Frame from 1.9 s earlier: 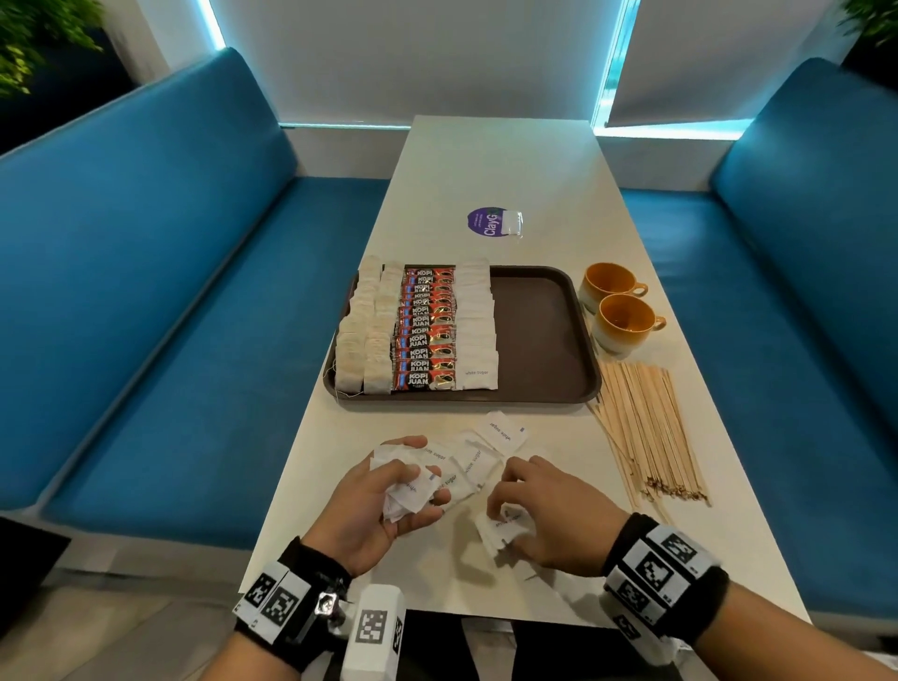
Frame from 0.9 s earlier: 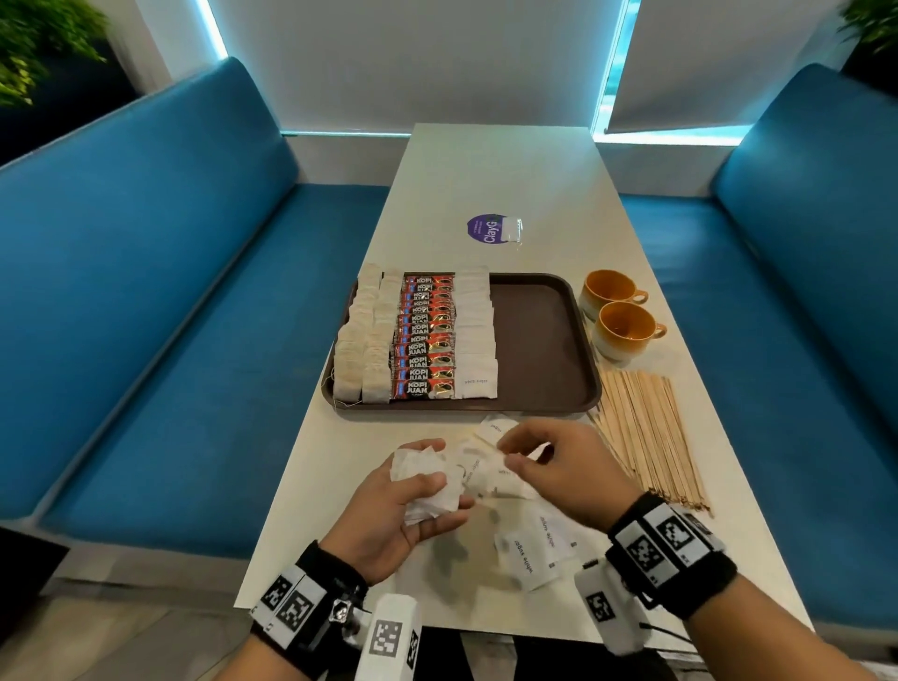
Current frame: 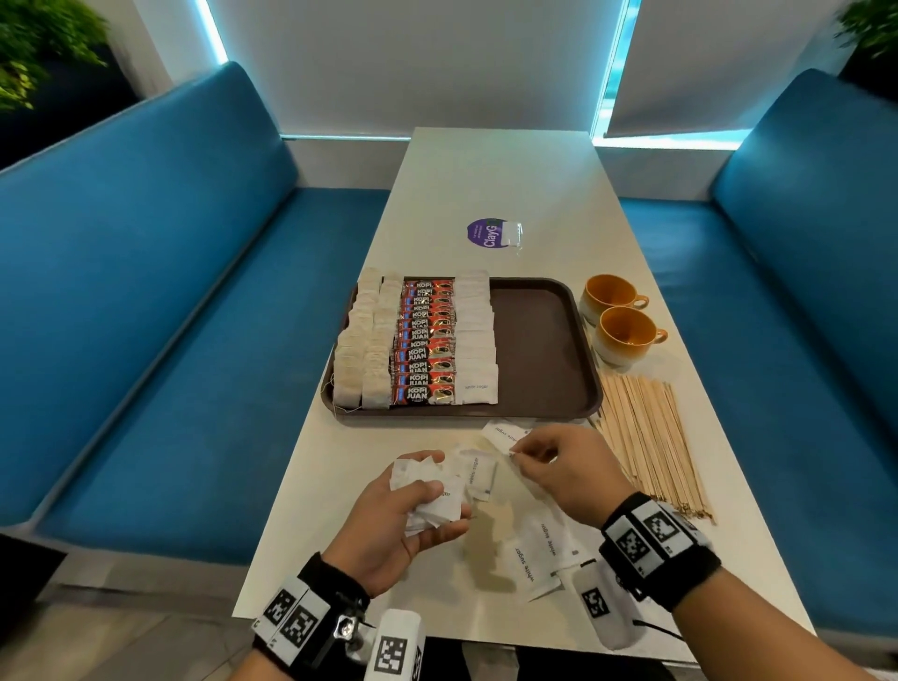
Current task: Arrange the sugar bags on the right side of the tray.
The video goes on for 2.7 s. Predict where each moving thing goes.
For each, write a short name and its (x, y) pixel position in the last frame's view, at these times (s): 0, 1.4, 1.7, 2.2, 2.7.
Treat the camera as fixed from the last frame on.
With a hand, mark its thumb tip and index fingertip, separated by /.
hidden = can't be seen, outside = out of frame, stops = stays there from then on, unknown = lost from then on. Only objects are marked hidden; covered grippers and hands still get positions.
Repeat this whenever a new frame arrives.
stack of white sugar packets: (427, 493) (413, 471) (398, 468) (397, 466) (404, 455)
white sugar packet: hidden (475, 443) (479, 382) (476, 394) (474, 394)
left hand: (443, 492)/(449, 461) (451, 481)/(436, 444) (421, 470)/(418, 437) (427, 475)/(419, 440) (421, 472)/(422, 423)
right hand: (513, 455)/(511, 459) (489, 448)/(485, 440) (486, 380)/(493, 359) (479, 401)/(487, 380) (453, 389)/(464, 391)

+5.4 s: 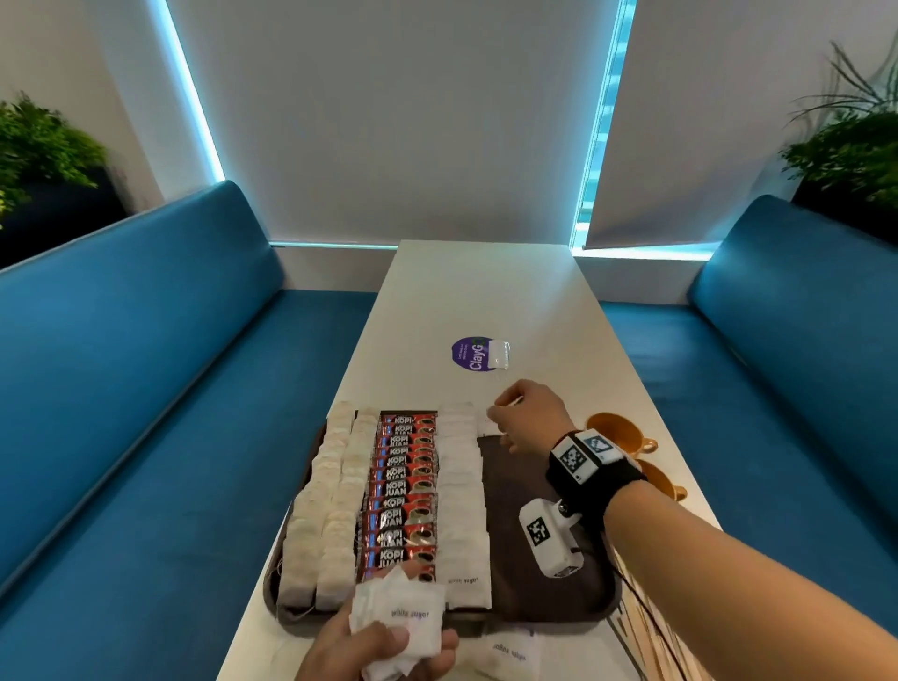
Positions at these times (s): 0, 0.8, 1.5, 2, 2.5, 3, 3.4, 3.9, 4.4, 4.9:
stack of white sugar packets: hidden outside outside (396, 656) (392, 662) (393, 667) outside outside outside outside
white sugar packet: hidden outside (505, 534) (499, 437) stops
white sugar packet: hidden hidden outside (411, 652) (407, 651) (403, 664) outside outside outside outside

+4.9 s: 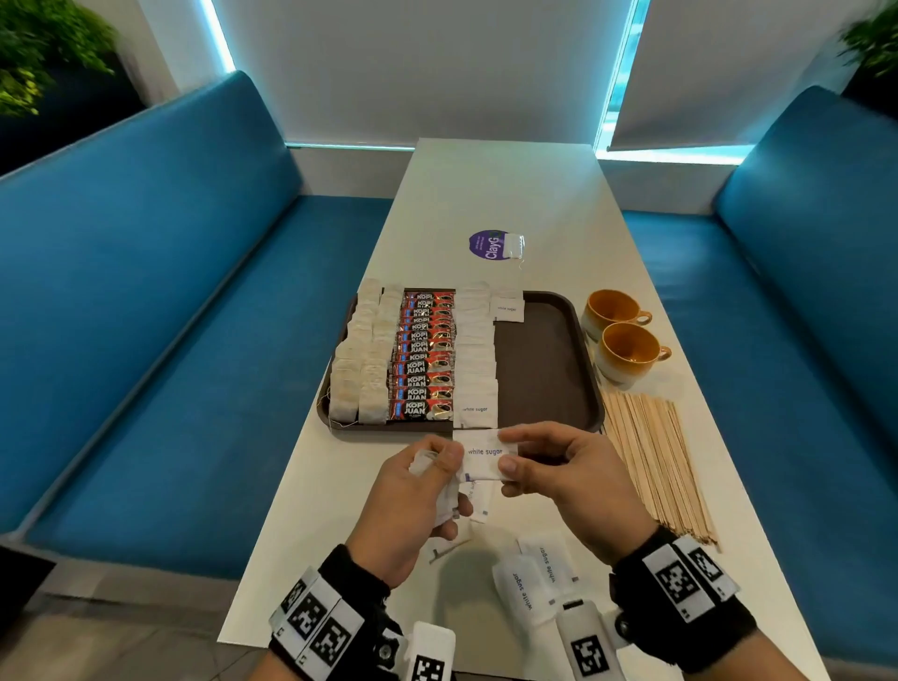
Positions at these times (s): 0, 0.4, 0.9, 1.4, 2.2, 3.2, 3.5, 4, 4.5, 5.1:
stack of white sugar packets: (436, 486) (433, 472) (421, 451) (416, 452) (421, 447) (423, 471) (433, 484) (423, 462) (431, 466) (425, 463)
white sugar packet: (484, 454) (483, 428) (520, 318) (509, 321) (508, 308) stops
white sugar packet: hidden hidden hidden hidden hidden (482, 463) (489, 458) (483, 450) (471, 443) (482, 450)
left hand: (463, 443)/(465, 462) (469, 443)/(463, 458) (447, 419)/(448, 426) (439, 435)/(441, 439) (427, 470)/(451, 427) (472, 464)/(460, 449) (457, 442)/(470, 455) (467, 462)/(462, 435) (476, 451)/(488, 444) (450, 422)/(467, 434)
right hand: (506, 462)/(502, 436) (503, 433)/(505, 420) (527, 322)/(540, 316) (508, 323)/(523, 311) (521, 309)/(529, 298) (482, 474)/(485, 453) (493, 460)/(497, 451) (504, 449)/(502, 424) (476, 463)/(480, 470) (496, 459)/(490, 437)

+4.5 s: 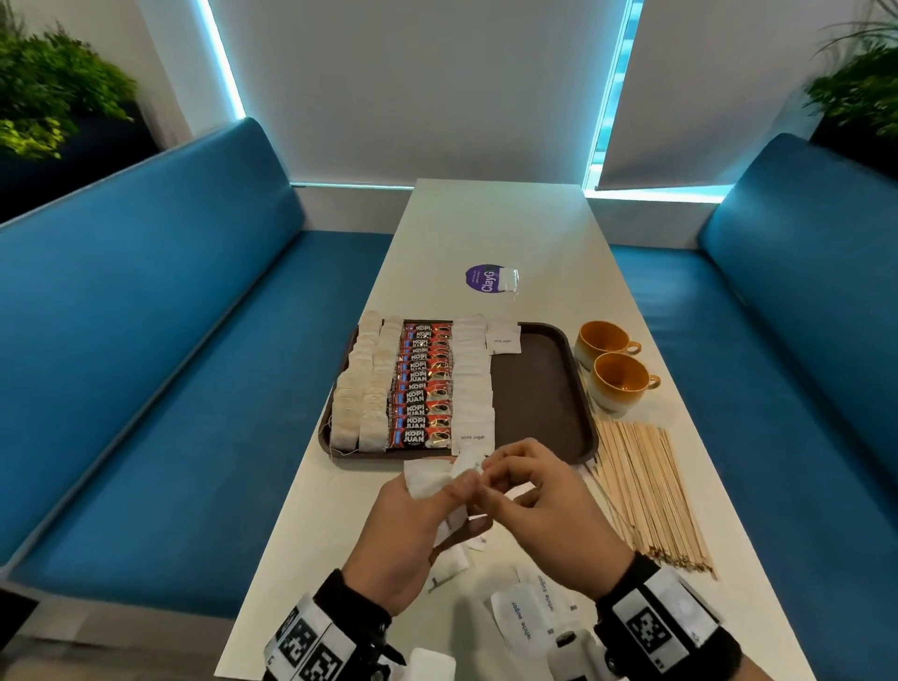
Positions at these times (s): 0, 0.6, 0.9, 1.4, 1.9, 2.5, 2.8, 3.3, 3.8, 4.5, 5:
stack of white sugar packets: (431, 491) (424, 489) (419, 488) (415, 470) (413, 462) (431, 448) (422, 462) (432, 486) (432, 459) (430, 455) (427, 441)
white sugar packet: (469, 469) (480, 476) (512, 398) (506, 355) stops
white sugar packet: hidden hidden hidden hidden hidden (450, 438) (482, 474) (489, 481) (493, 467) (482, 462) (489, 457)
left hand: (474, 476)/(485, 470) (448, 449)/(465, 461) (444, 456)/(454, 463) (442, 455)/(449, 455) (440, 460)/(444, 460) (461, 474)/(462, 438) (462, 456)/(461, 441) (479, 491)/(479, 482) (485, 477)/(471, 452) (486, 477)/(476, 443) (471, 451)/(460, 437)
right hand: (474, 488)/(477, 495) (494, 485)/(487, 464) (525, 405)/(523, 394) (518, 361)/(516, 351) (513, 348)/(513, 346) (474, 393)/(472, 381) (489, 477)/(486, 464) (506, 494)/(517, 485) (502, 496)/(506, 486) (491, 490)/(495, 472) (498, 478)/(502, 461)

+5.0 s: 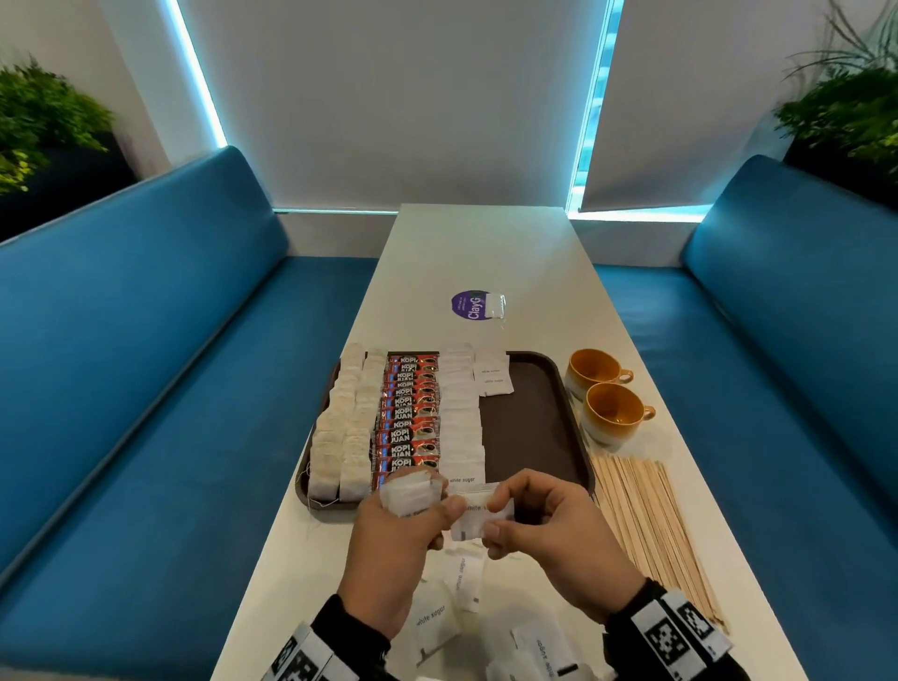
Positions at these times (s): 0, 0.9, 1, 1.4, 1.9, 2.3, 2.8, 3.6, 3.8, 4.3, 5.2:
stack of white sugar packets: (411, 494) (400, 483) (400, 486) (399, 487) (416, 500) (419, 507) (426, 520) (409, 487) stops
white sugar packet: (478, 513) (497, 395) (496, 395) (495, 395) (495, 395) (495, 395) (495, 395) (495, 395) hidden hidden hidden
white sugar packet: hidden (413, 482) (414, 485) (413, 485) (463, 482) (484, 501) (496, 511) (509, 413) (504, 395) (497, 403) (497, 404)
white sugar packet: hidden hidden hidden hidden hidden hidden hidden hidden hidden (414, 484) (471, 505)
left hand: (459, 504)/(447, 488) (413, 495)/(417, 452) (413, 497)/(416, 455) (416, 496)/(417, 458) (466, 502)/(461, 468) (477, 523)/(463, 480) (467, 496)/(460, 473) (425, 492)/(437, 459) (421, 490)/(432, 456) (425, 498)/(427, 464) (458, 491)/(450, 468)
right hand: (489, 534)/(493, 514) (509, 398)/(502, 386) (504, 398)/(502, 389) (504, 379)/(505, 376) (476, 484)/(477, 463) (512, 514)/(510, 498) (516, 527)/(511, 494) (519, 423)/(520, 404) (515, 399)/(514, 384) (504, 406)/(506, 397) (467, 543)/(467, 529)

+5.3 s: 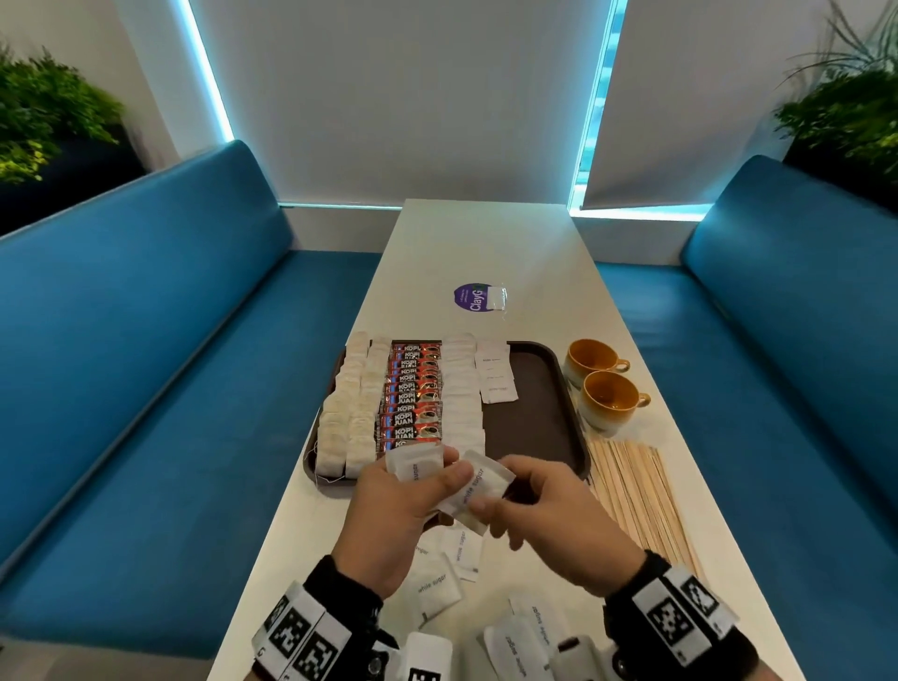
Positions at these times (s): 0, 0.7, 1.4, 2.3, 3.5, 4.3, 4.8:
stack of white sugar packets: (415, 465) (418, 476) (426, 484) (411, 478) (418, 487) (410, 495) (413, 473)
white sugar packet: (476, 489) (484, 477) (482, 477) (497, 402) (497, 394) stops
white sugar packet: hidden hidden hidden (424, 473) (479, 495) (520, 421) (500, 405)
left hand: (466, 472)/(456, 456) (467, 494)/(452, 466) (449, 457)/(457, 455) (416, 494)/(436, 464) (459, 478)/(457, 477) (418, 510)/(438, 473) (421, 487)/(435, 452)
right hand: (472, 501)/(470, 493) (501, 495)/(504, 479) (500, 493)/(493, 459) (504, 402)/(504, 395) (487, 521)/(492, 502) (529, 433)/(534, 410) (512, 406)/(506, 393)

